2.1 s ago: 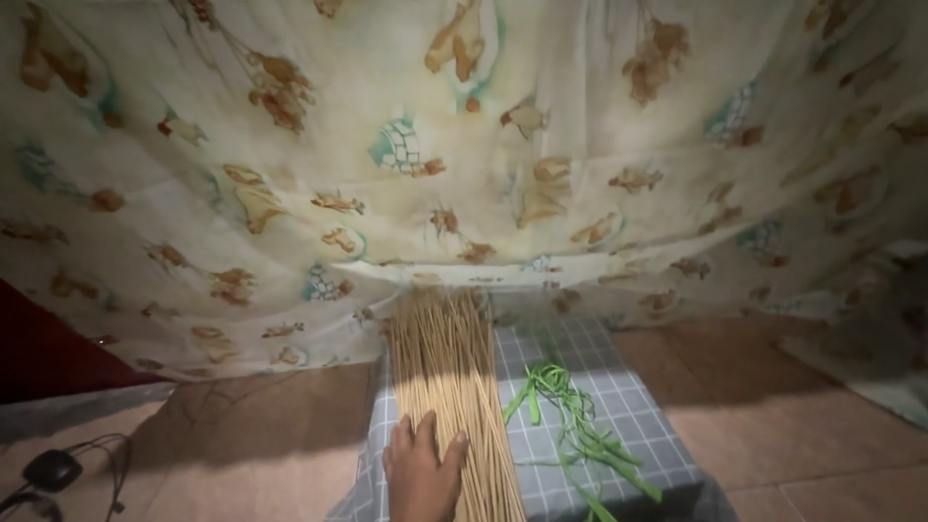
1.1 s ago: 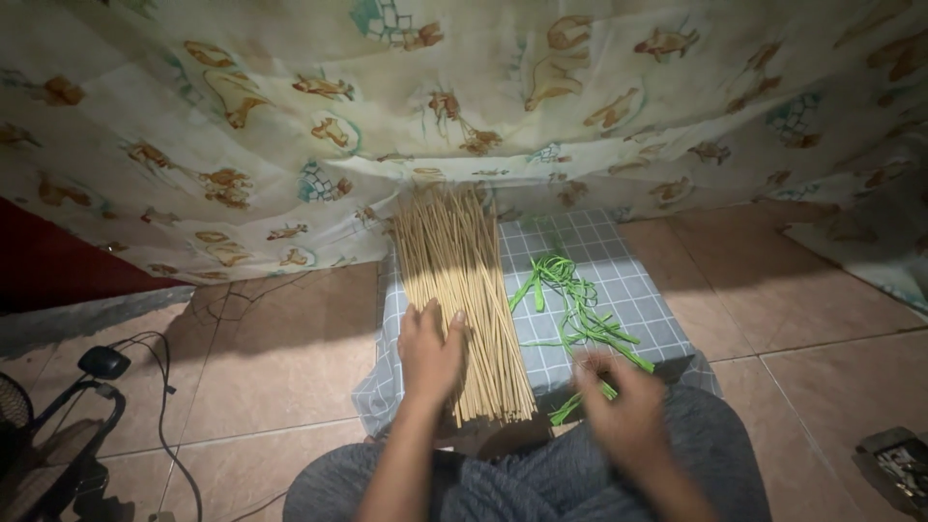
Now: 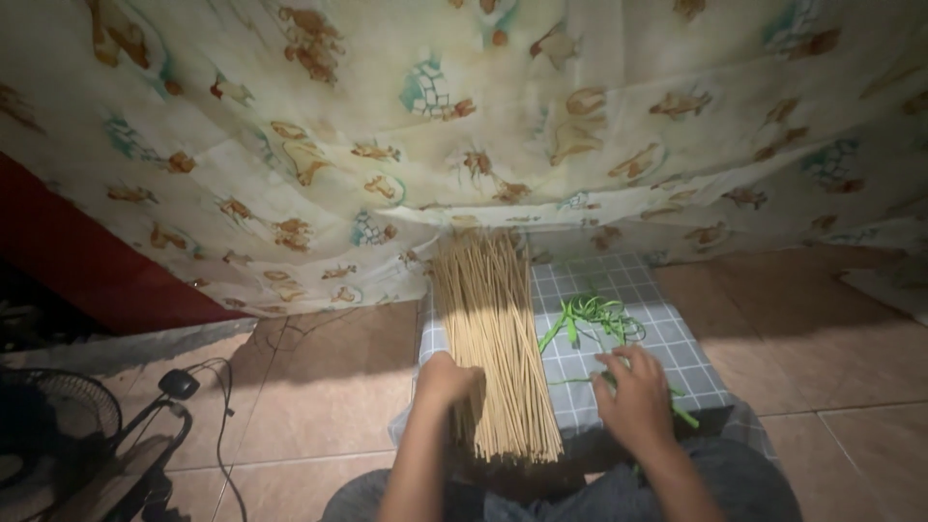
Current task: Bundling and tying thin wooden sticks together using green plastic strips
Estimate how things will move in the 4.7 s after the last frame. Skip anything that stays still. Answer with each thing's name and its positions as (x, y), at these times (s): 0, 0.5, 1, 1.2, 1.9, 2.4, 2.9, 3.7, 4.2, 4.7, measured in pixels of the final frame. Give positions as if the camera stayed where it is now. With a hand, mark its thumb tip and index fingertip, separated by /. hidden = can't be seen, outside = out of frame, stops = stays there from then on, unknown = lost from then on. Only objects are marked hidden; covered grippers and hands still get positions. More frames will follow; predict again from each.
bundle of thin wooden sticks: hidden hidden (458, 350) (453, 345) (453, 352) (461, 367) (466, 365) (492, 335) (507, 319) (603, 282)
bunch of green plastic strips: (606, 336) (621, 359) stops
left hand: (475, 375)/(460, 375) (474, 375)/(462, 378) (464, 369)/(457, 378) (468, 364)/(462, 371) (468, 371)/(469, 384) (479, 383)/(484, 396) (490, 403)/(490, 396) (523, 401)/(498, 391) (528, 409)/(532, 395) (562, 449)/(563, 439)
right hand: (600, 378)/(601, 358) (555, 408)/(560, 376) (537, 422)/(545, 387) (538, 420)/(543, 388) (540, 421)/(545, 384) (534, 419)/(537, 383) (552, 404)/(549, 387) (531, 420)/(524, 396) (535, 410)/(524, 396) (532, 358)/(533, 310)

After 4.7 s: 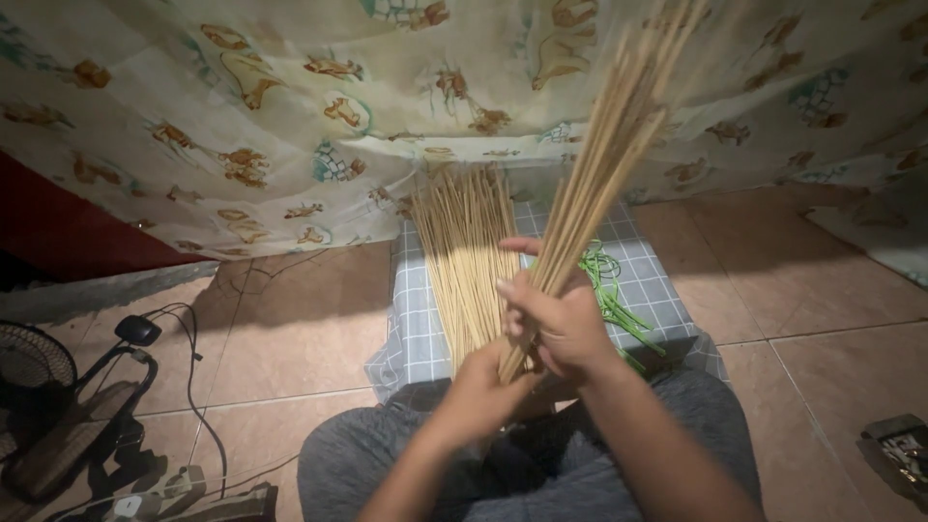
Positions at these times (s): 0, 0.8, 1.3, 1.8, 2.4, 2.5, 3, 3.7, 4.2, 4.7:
bundle of thin wooden sticks: (580, 210) (430, 229) (367, 212) (401, 227) (308, 231) (306, 235) (350, 229) (365, 252) (386, 225) (361, 235)
single wooden stick: hidden (462, 431) (462, 431) (462, 431) (462, 431) (462, 431) (464, 424) (463, 354) hidden hidden
single wooden stick: hidden hidden hidden hidden hidden hidden hidden hidden (545, 350) (468, 283)
left hand: (532, 379)/(533, 369) (444, 296)/(443, 319) (435, 300)/(437, 303) (478, 314)/(478, 311) (420, 288)/(433, 285) (410, 281)/(424, 273) (415, 302)/(419, 293) (454, 313)/(462, 296) (439, 295)/(442, 297) (428, 301)/(435, 306)
right hand: (504, 289)/(506, 240) (479, 364)/(481, 357) (519, 350)/(514, 345) (495, 369)/(487, 370) (490, 354)/(487, 344) (488, 382)/(498, 384) (475, 447)/(474, 426) (497, 381)/(488, 373) (550, 356)/(550, 344) (545, 362)/(550, 355)

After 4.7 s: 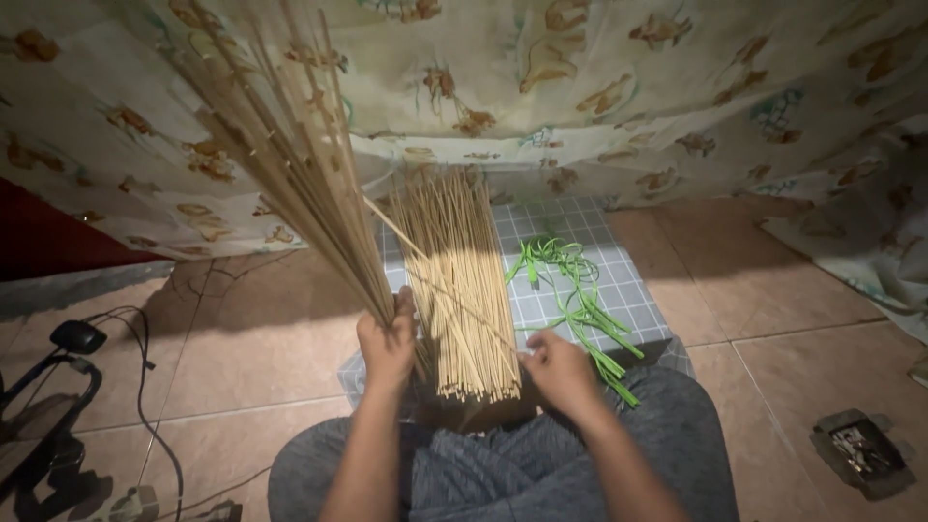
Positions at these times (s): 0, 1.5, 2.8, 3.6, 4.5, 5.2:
bundle of thin wooden sticks: (336, 232) (379, 219) (325, 200) (381, 232) (411, 261) (471, 230)
bunch of green plastic strips: (576, 296) (576, 296) (576, 296) (576, 296) (559, 271) (536, 308)
left hand: (407, 302)/(413, 306) (419, 286)/(420, 303) (412, 284)/(413, 299) (467, 295)/(473, 326) (477, 312)/(495, 314) (520, 292)/(491, 299)
right hand: (524, 361)/(528, 354) (521, 363)/(510, 351) (486, 357)/(485, 336) (486, 399)/(485, 339) (546, 274)/(545, 276) (522, 256)/(519, 245)

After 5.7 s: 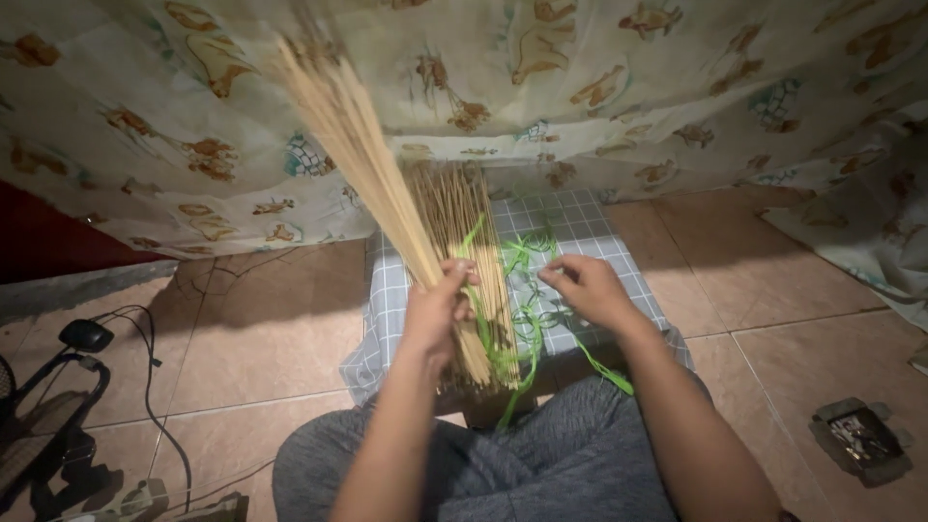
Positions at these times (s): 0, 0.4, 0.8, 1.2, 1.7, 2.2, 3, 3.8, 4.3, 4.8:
bundle of thin wooden sticks: (392, 218) (366, 215) (361, 236) (376, 248) (412, 250) (373, 248) (381, 248) (374, 232) (443, 212) (412, 232)
green plastic strip: (478, 307) (460, 315) (453, 336) (456, 344) (466, 356) (472, 300) (468, 322) (528, 334) (542, 330) (537, 309)
bunch of green plastic strips: (534, 297) (535, 301) (539, 294) (561, 281) (548, 288) stops
left hand: (462, 263)/(471, 264) (437, 268)/(452, 270) (434, 290)/(445, 291) (440, 301)/(449, 302) (461, 318)/(465, 324) (430, 304)/(430, 332) (427, 302)/(424, 330) (459, 308)/(482, 308) unknown
right hand: (543, 281)/(541, 277) (541, 327)/(538, 320) (549, 337)/(544, 305) (568, 259)/(576, 234) (476, 328)/(462, 303) (516, 289)/(503, 282) (504, 334)/(498, 343) (467, 384)/(469, 384) (498, 349)/(496, 352) (499, 367)/(509, 361)

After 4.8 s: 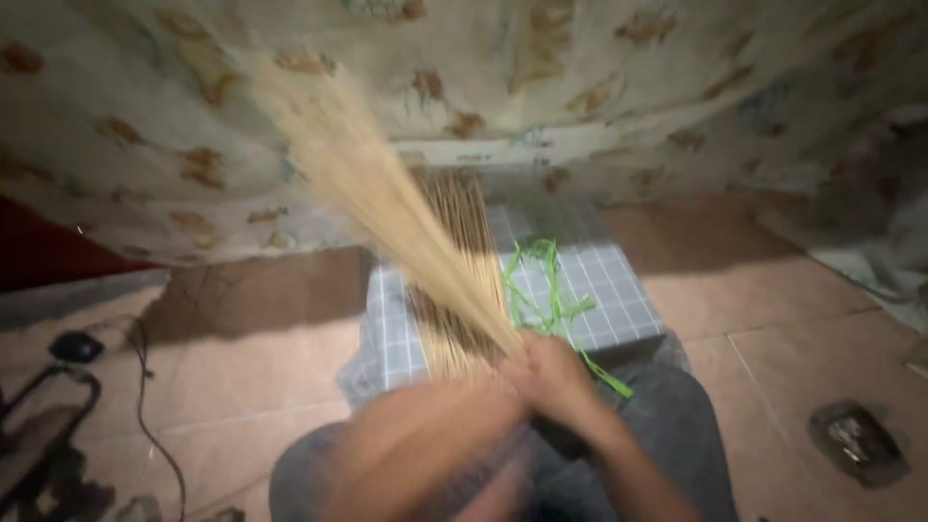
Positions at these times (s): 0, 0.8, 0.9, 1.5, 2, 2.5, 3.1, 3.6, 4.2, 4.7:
bundle of thin wooden sticks: (406, 232) (399, 368) (389, 381) (381, 366) (387, 394) (377, 399) (382, 411) (338, 406) (384, 416) (353, 389)
green plastic strip: (534, 307) (522, 263) (499, 272) (488, 300) (516, 326) (558, 391) (520, 368) (556, 408) (534, 395) (518, 408)
left hand: (552, 420)/(556, 347) (504, 364)/(487, 321) (507, 370)/(489, 304) (451, 345)/(461, 334) (480, 366)/(477, 370) (522, 393)/(506, 394) (496, 404)/(480, 395) (513, 397)/(498, 401) (507, 422)/(490, 421) (483, 407)/(474, 397)
right hand: (497, 366)/(507, 360) (531, 324)/(541, 272) (526, 329)/(523, 305) (538, 385)/(524, 365) (531, 389)/(528, 398) (543, 321)/(542, 323) (544, 417)/(540, 419) (568, 292)/(564, 286) (544, 373)/(545, 363) (609, 316)/(595, 302)

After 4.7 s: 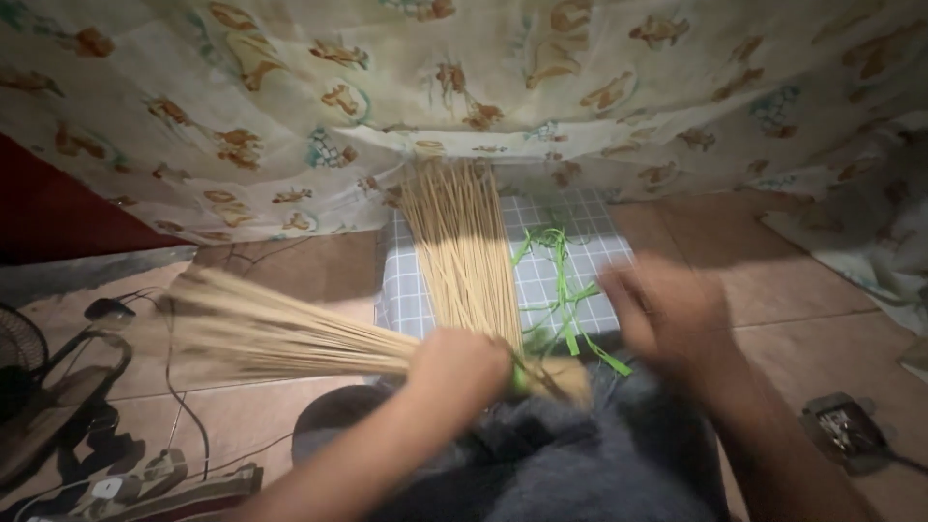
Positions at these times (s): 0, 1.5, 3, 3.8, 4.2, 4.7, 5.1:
bundle of thin wooden sticks: (370, 351) (459, 390) (463, 414) (463, 406) (463, 413) (477, 416) (476, 413)
green plastic strip: (519, 377) (520, 355) (502, 313) (516, 317) (512, 327) (514, 332) (506, 331)
left hand: (487, 376)/(479, 367) (546, 369)/(521, 401) (499, 327)/(498, 313) (513, 329)/(512, 321) (503, 331)/(508, 324) (503, 347)/(502, 343) (508, 328)/(505, 346)
right hand: (607, 297)/(595, 284) (548, 361)/(541, 350) (512, 328)/(516, 307) (510, 335)/(519, 296) (514, 314)/(511, 309) (520, 305)/(522, 275) (499, 343)/(505, 324)

